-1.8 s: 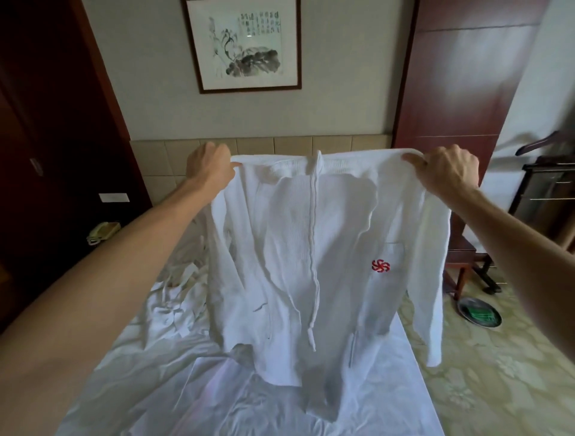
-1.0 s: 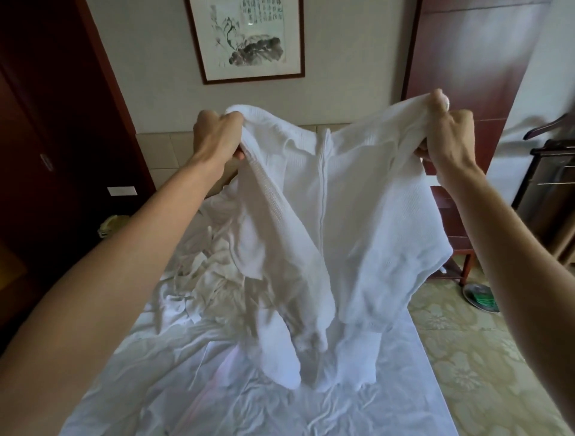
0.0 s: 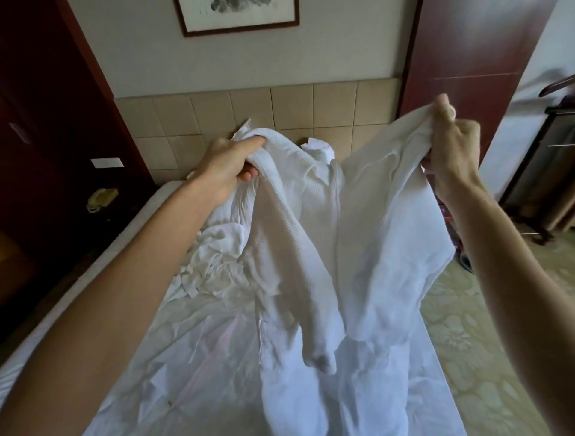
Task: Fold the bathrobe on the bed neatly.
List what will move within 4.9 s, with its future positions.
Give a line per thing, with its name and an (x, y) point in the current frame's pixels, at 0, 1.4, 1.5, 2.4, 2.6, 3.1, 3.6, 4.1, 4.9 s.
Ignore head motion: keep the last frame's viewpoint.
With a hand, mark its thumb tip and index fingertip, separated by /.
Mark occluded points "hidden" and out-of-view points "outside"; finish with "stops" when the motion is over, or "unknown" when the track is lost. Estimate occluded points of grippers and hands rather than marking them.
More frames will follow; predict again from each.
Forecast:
white bathrobe with red logo: (341, 283) (321, 270) (319, 276) (324, 349) (324, 349) (322, 349) (327, 349) (356, 344) (358, 352)
left hand: (264, 142)/(262, 154) (283, 173)/(281, 186) (282, 191)/(282, 203) (284, 397)/(287, 410) (285, 395)/(285, 409) (280, 344)/(263, 354) (284, 322)/(279, 321) (379, 321)/(370, 314) (345, 318)/(339, 320)
right hand: (440, 95)/(440, 138) (361, 160)/(355, 181) (360, 178)/(356, 199) (394, 396)/(381, 419) (397, 401)/(394, 418) (264, 387)/(291, 367) (288, 377)/(292, 365) (382, 385)/(384, 382) (359, 321)/(362, 323)

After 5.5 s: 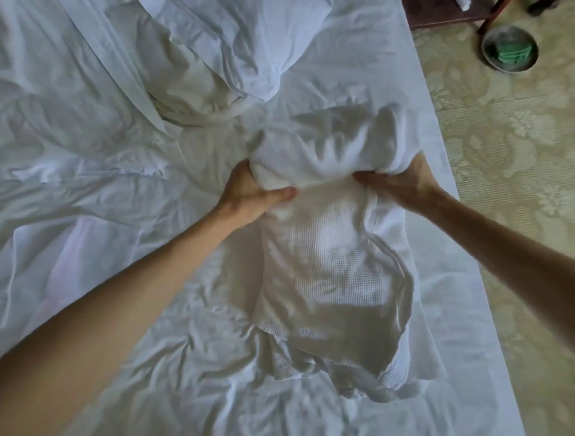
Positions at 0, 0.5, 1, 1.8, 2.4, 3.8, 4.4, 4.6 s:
white bathrobe with red logo: (340, 252) (340, 311) (340, 302) (284, 309) outside outside outside outside
left hand: (297, 192)/(283, 170) (299, 351)/(305, 351) (325, 319)/(265, 287) (212, 400)/(210, 360) unknown
right hand: (357, 178)/(367, 157) (382, 341)/(379, 342) (375, 326)/(408, 277) (287, 379)/(286, 338) outside outside outside outside

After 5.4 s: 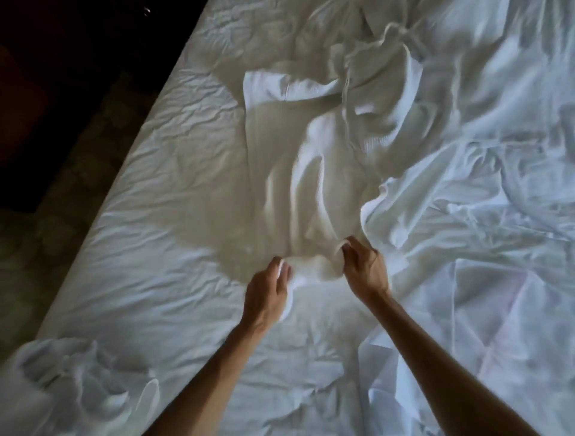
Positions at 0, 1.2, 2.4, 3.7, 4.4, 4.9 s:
white bathrobe with blue logo: (337, 171) (332, 241) (323, 293) (333, 317) (365, 400) outside
left hand: (285, 266)/(282, 274) (296, 338)/(300, 332) (293, 380)/(272, 376) (294, 248)/(283, 249) outside outside
right hand: (347, 245)/(344, 254) (383, 320)/(374, 323) (364, 358)/(363, 364) (393, 229)/(386, 225) outside outside

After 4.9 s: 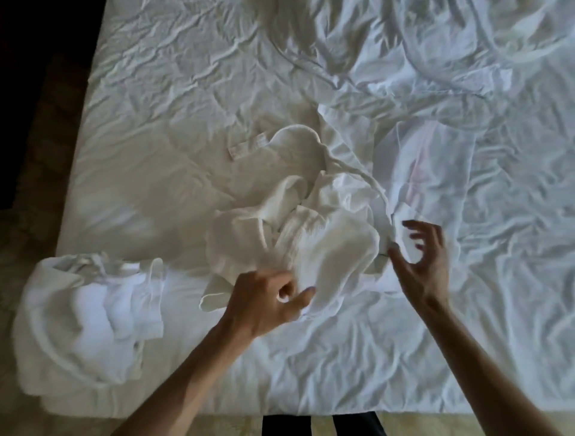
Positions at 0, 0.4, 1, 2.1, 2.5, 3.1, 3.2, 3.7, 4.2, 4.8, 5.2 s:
white bathrobe with blue logo: (305, 234) (311, 248) (302, 205) (364, 217) (371, 154) (343, 213) (341, 212) (335, 212) (350, 219) (344, 214) (342, 222)
left hand: (312, 284)/(284, 295) (278, 216)/(262, 201) (117, 152)/(106, 148) (372, 122)/(383, 109) outside (326, 265)/(327, 245) (332, 226)/(330, 221) (301, 168)/(305, 182) (333, 215)/(321, 223) (335, 173)/(333, 170) (324, 227)/(334, 213)
right hand: (391, 242)/(408, 222) (317, 216)/(331, 229) (456, 128)/(457, 158) (507, 186)/(499, 206) outside/(571, 27) (431, 248)/(441, 263) (434, 248)/(442, 261) (435, 260)/(446, 268) (446, 266)/(454, 264) (457, 234)/(463, 245) (451, 238)/(455, 248)

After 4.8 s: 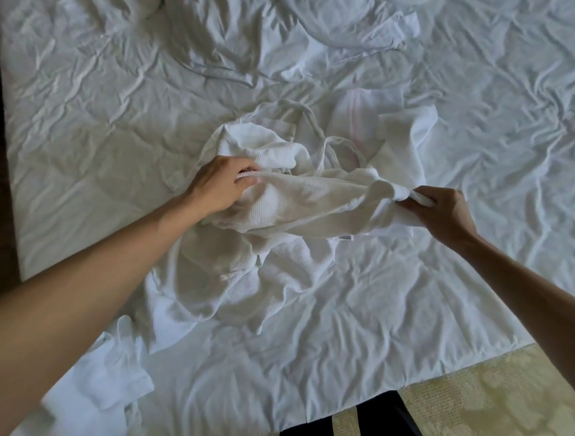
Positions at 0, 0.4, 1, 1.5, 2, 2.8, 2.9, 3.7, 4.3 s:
white bathrobe with blue logo: (283, 216) (284, 223) (287, 212) (254, 194) hidden hidden hidden hidden (191, 59)
left hand: (259, 179)/(257, 176) (269, 234)/(274, 217) (261, 193)/(266, 190) (119, 43)/(134, 63) unknown
right hand: (398, 200)/(406, 208) (394, 205)/(402, 213) (407, 175)/(414, 191) (432, 13)/(432, 27) unknown

